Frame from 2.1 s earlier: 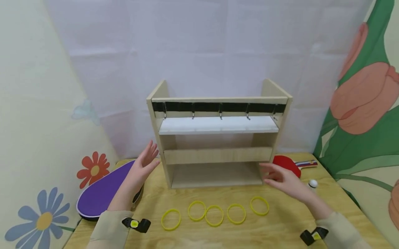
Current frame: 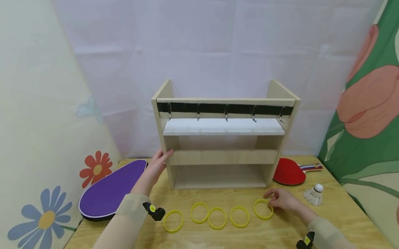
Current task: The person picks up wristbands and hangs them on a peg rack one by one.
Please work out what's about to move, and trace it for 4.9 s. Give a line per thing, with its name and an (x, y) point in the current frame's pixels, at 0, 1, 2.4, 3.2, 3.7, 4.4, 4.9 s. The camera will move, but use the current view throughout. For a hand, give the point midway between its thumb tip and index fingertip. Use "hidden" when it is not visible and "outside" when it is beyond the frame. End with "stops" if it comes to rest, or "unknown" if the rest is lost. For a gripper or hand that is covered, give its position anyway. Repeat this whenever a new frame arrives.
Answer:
yellow wristband: (263, 209) (250, 186) (200, 149) (172, 127) stops
right hand: (252, 201) (242, 179) (198, 145) (170, 130) (170, 130) (167, 132) (168, 133)

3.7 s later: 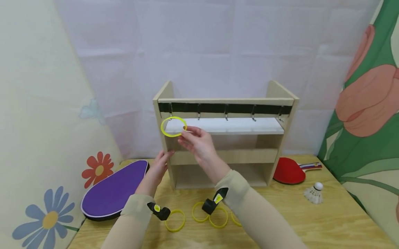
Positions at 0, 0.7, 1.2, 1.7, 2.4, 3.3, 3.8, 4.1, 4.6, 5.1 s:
right hand: (171, 130) (168, 132) (169, 133) (177, 139) (196, 162) (222, 180) (229, 188) (230, 193) (232, 199) (231, 204)

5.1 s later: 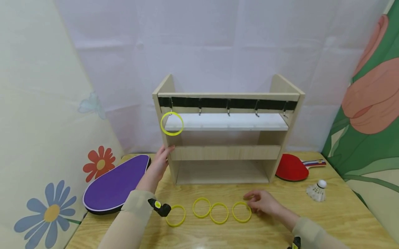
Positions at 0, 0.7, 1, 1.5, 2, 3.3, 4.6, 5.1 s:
yellow wristband: (242, 212) (242, 212) (242, 211) (242, 201) (241, 190) (234, 164) (216, 138) (209, 125)
right hand: (232, 200) (232, 203) (232, 202) (233, 194) (233, 182) (229, 158) (214, 134) (207, 127)

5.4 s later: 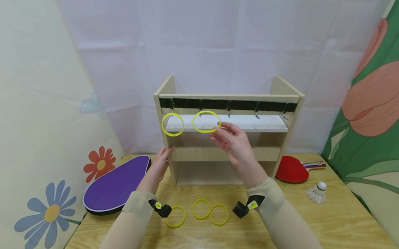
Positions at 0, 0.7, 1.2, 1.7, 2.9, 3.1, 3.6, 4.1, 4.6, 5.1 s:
right hand: (204, 127) (201, 128) (199, 131) (198, 133) (203, 153) (203, 158) (205, 174) (210, 182) (212, 190) (212, 196)

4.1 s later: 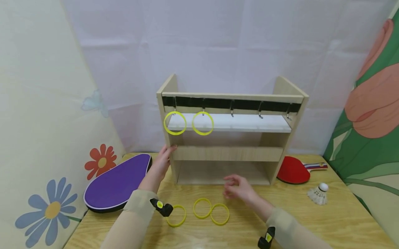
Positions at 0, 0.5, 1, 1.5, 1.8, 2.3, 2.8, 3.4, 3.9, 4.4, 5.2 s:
yellow wristband: (220, 214) (220, 214) (220, 214) (220, 214) (220, 214) (220, 214) (220, 214) (223, 212) (224, 200) (226, 188) (231, 173)
right hand: (211, 182) (213, 189) (213, 195) (212, 200) (212, 201) (211, 203) (211, 203) (214, 200) (217, 194) (219, 183) (226, 171)

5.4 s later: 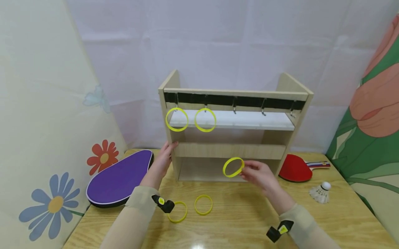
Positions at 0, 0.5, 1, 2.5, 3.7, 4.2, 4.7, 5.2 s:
yellow wristband: (234, 167) (234, 157) (236, 143) (238, 120) (235, 121) stops
right hand: (228, 166) (229, 157) (232, 144) (232, 126) (225, 129) (224, 140) (215, 157) (205, 174)

